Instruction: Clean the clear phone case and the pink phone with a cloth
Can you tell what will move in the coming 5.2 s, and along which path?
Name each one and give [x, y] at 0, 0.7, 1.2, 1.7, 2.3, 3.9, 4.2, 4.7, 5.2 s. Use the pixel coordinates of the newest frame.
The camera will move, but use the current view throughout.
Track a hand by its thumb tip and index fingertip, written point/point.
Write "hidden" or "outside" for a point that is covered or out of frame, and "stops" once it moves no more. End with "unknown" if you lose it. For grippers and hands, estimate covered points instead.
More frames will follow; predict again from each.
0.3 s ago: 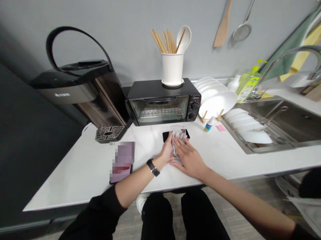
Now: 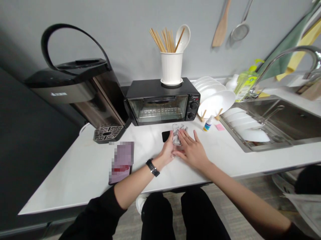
light grey cleaning cloth: [180, 137] [206, 146] [207, 152] [207, 152] [207, 152] [176, 140] [184, 127] [183, 129] [184, 131]
clear phone case: [178, 134] [167, 132] [163, 130] [172, 140] [175, 148] stops
pink phone: [168, 136] [168, 136] [178, 136] [203, 138] [188, 131] [178, 127] [180, 135] stops
left hand: [171, 130]/[183, 132] [156, 125]/[165, 121] [152, 123]/[157, 118] [172, 135]/[170, 126] [185, 138]/[187, 127] [172, 129]/[180, 130] [173, 130]/[181, 131] [174, 131]/[181, 130] [175, 131]/[182, 132]
right hand: [172, 156]/[175, 137] [202, 145]/[202, 133] [181, 143]/[177, 130] [207, 144]/[202, 131] [197, 135]/[194, 120] [177, 163]/[171, 140] [182, 144]/[180, 124] [181, 145]/[180, 124] [184, 149]/[181, 127]

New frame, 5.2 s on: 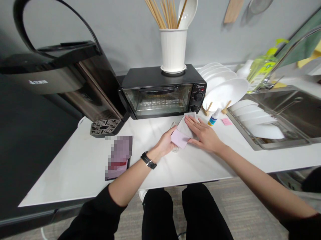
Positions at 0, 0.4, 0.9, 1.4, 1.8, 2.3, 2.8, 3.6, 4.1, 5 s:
light grey cleaning cloth: [186, 125] [185, 124] [182, 131] [172, 135] [174, 137] [174, 136] [175, 134] [177, 124] [176, 128] [179, 122]
pink phone: [182, 133] [181, 133] [175, 123] [172, 120] [177, 120] [175, 120] [175, 120] [175, 133] [176, 124] [176, 130]
left hand: [176, 125]/[184, 126] [175, 125]/[184, 125] [168, 121]/[177, 120] [165, 122]/[174, 119] [170, 125]/[177, 123] [167, 125]/[176, 123] [168, 125]/[176, 123] stops
right hand: [185, 145]/[183, 121] [187, 141]/[183, 119] [186, 144]/[182, 139] [178, 152]/[166, 132] [177, 153]/[166, 134] [178, 154]/[167, 137] [178, 149]/[168, 134] [177, 146]/[170, 122] [177, 151]/[167, 129] [178, 142]/[174, 118]

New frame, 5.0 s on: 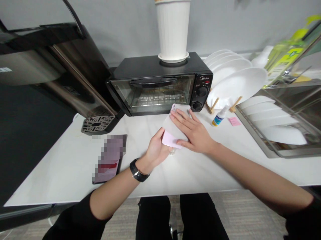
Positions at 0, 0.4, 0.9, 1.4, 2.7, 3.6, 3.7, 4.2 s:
light grey cleaning cloth: [176, 123] [179, 121] [178, 124] [174, 131] [183, 119] [182, 124] stops
pink phone: [174, 131] [175, 132] [174, 136] [176, 125] [175, 134] [177, 137] [178, 139] [179, 140]
left hand: [167, 126]/[177, 123] [167, 125]/[177, 123] [168, 127]/[178, 129] [166, 127]/[174, 124] [168, 127]/[180, 127] [171, 127]/[183, 129] [172, 128]/[184, 128] [174, 128]/[185, 128]
right hand: [174, 146]/[170, 117] [177, 142]/[172, 114] [176, 144]/[170, 118] [176, 153]/[165, 127] [178, 143]/[172, 115] [184, 142]/[178, 125] [184, 142]/[179, 126] [184, 138]/[181, 125]

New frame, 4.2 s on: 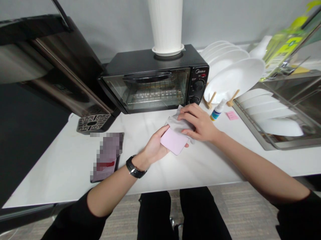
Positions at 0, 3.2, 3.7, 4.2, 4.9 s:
light grey cleaning cloth: [180, 122] [161, 139] [165, 134] [172, 117] [164, 138]
pink phone: [176, 136] hidden [173, 116] [167, 131] [172, 118]
right hand: [181, 133]/[178, 121] [169, 165]/[156, 132] [171, 155]/[160, 127] [174, 140]/[167, 114] [170, 157]/[158, 129]

